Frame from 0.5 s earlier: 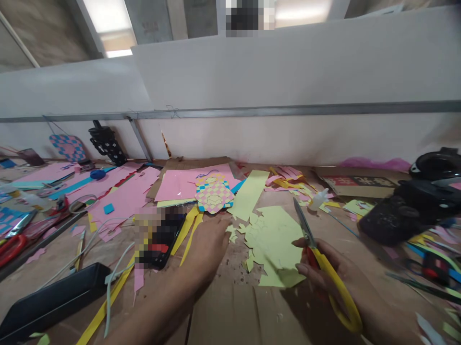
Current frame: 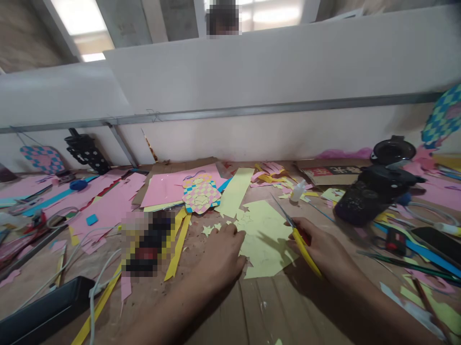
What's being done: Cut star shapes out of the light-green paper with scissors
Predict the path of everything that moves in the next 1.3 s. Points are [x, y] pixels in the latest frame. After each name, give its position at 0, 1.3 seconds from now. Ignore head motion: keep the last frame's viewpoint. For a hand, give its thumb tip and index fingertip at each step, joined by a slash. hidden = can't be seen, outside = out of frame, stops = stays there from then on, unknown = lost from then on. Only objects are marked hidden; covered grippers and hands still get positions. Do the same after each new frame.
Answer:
light-green paper sheet with star outlines: [265, 238] [270, 205]
yellow-handled scissors: [297, 237] [316, 216]
right hand: [289, 239]/[285, 226] [291, 225]/[294, 204]

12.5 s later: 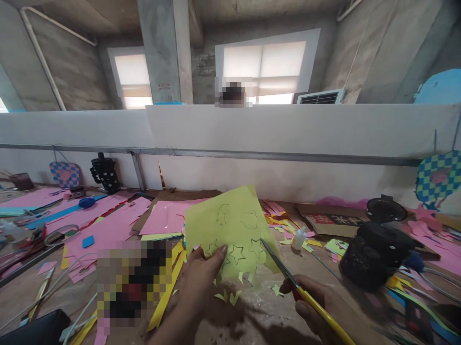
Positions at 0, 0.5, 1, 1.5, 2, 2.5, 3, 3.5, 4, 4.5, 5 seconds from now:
light-green paper sheet with star outlines: [236, 240] [235, 238] [241, 251] [244, 252] [245, 253] [244, 248] stops
yellow-handled scissors: [300, 290] [295, 298] [296, 308] [295, 315] [293, 328] [293, 328] [293, 326] [294, 324] [294, 324] [293, 323] [295, 317]
right hand: [290, 298]/[283, 298] [289, 317]/[282, 309] [291, 332]/[286, 321] [295, 344]/[286, 329] outside outside unknown

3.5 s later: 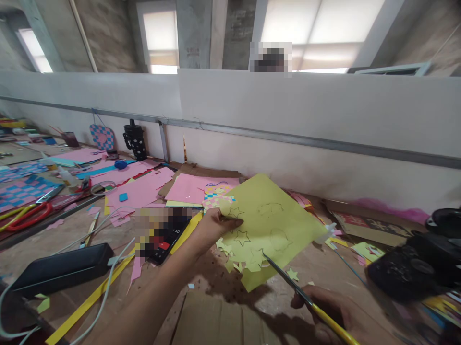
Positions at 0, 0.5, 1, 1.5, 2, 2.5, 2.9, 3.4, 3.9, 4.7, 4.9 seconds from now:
light-green paper sheet with star outlines: [269, 226] [269, 227] [269, 227] [266, 225] [264, 222] [265, 224] [265, 223] [265, 222] [270, 229] [275, 220] [278, 224]
yellow-handled scissors: [311, 305] [311, 304] [310, 303] [311, 299] [314, 291] [314, 289] [314, 288] [314, 288] [314, 289] [323, 285] [326, 284]
left hand: [248, 223]/[245, 216] [247, 223]/[246, 215] [249, 224]/[248, 215] [247, 225]/[246, 215] [247, 229]/[247, 216] [250, 228]/[250, 217] [249, 228]/[249, 217] [248, 228]/[247, 218] [251, 230]/[250, 224] [282, 288]/[281, 274] [277, 259]/[280, 269]
right hand: [306, 331]/[296, 316] [307, 330]/[297, 315] [307, 330]/[296, 315] [306, 321]/[296, 308] [311, 306]/[297, 301] [312, 305]/[296, 296] [313, 305]/[297, 295] [312, 306]/[298, 296] [309, 305]/[295, 296] unknown

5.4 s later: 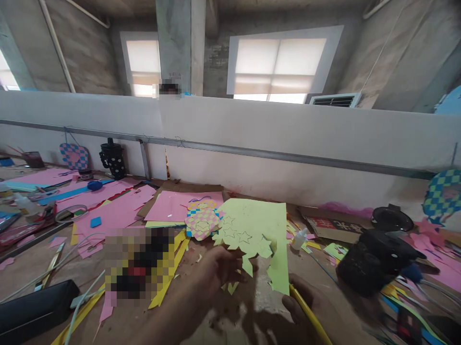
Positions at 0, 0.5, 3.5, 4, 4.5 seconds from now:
light-green paper sheet with star outlines: [256, 235] [248, 239] [245, 271] [245, 272] [247, 274]
yellow-handled scissors: [297, 296] [283, 297] hidden hidden [290, 324]
left hand: [235, 260]/[241, 255] [238, 242]/[236, 246] [233, 264]/[229, 264] [238, 265]/[235, 262] [237, 266]/[235, 264]
right hand: [276, 295]/[267, 281] [270, 311]/[270, 303] unknown

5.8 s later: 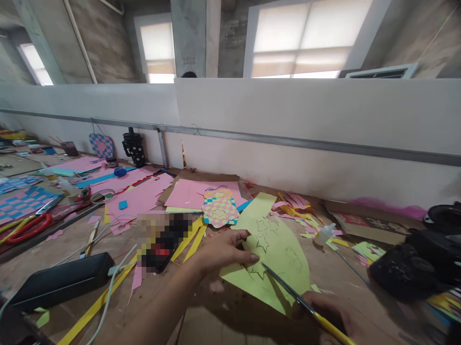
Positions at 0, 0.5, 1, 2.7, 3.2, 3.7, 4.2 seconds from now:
light-green paper sheet with star outlines: [270, 259] [268, 257] [267, 256] [274, 251] [274, 249] [275, 252] [273, 253]
yellow-handled scissors: [313, 313] [311, 311] [309, 309] [309, 302] [309, 300] hidden hidden
left hand: [261, 261]/[258, 251] [265, 266]/[257, 254] [265, 267]/[257, 256] [271, 264]/[265, 254] [273, 263]/[271, 251] stops
right hand: outside/[297, 334] outside/[297, 323] [310, 342]/[296, 331] [301, 327]/[289, 318] [302, 303]/[293, 293] unknown

